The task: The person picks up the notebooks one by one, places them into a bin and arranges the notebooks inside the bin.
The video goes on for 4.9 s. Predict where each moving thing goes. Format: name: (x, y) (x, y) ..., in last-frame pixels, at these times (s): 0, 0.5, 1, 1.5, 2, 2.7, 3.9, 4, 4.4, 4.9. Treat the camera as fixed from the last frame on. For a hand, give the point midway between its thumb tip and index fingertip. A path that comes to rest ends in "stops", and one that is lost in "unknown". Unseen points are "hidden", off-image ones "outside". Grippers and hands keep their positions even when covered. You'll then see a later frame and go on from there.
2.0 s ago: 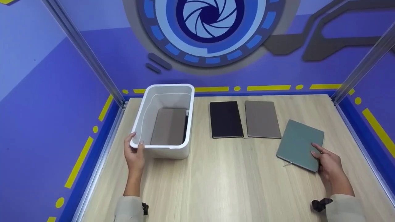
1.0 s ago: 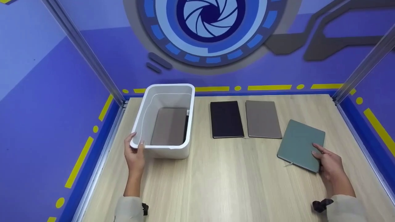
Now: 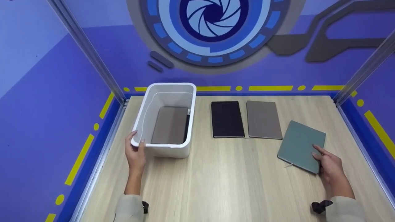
green notebook: (302, 147) (302, 147) (301, 147) (302, 147) (302, 146) (302, 147) (306, 144) (307, 143) (310, 140) (304, 133)

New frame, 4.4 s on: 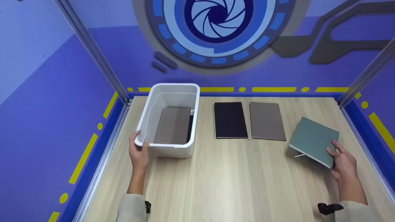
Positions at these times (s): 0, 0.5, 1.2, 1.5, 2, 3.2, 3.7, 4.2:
green notebook: (314, 142) (307, 134) (273, 121) (255, 117) (232, 111) (188, 105) (172, 107) (166, 108)
right hand: (330, 144) (323, 137) (289, 122) (271, 117) (249, 110) (204, 102) (188, 104) (182, 105)

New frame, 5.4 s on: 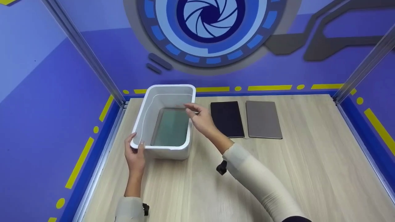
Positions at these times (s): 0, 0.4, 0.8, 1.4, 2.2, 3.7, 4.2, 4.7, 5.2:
right hand: (188, 110) (204, 106) (215, 109) (234, 112) (257, 120) (281, 131) (275, 128) (273, 126) (272, 126)

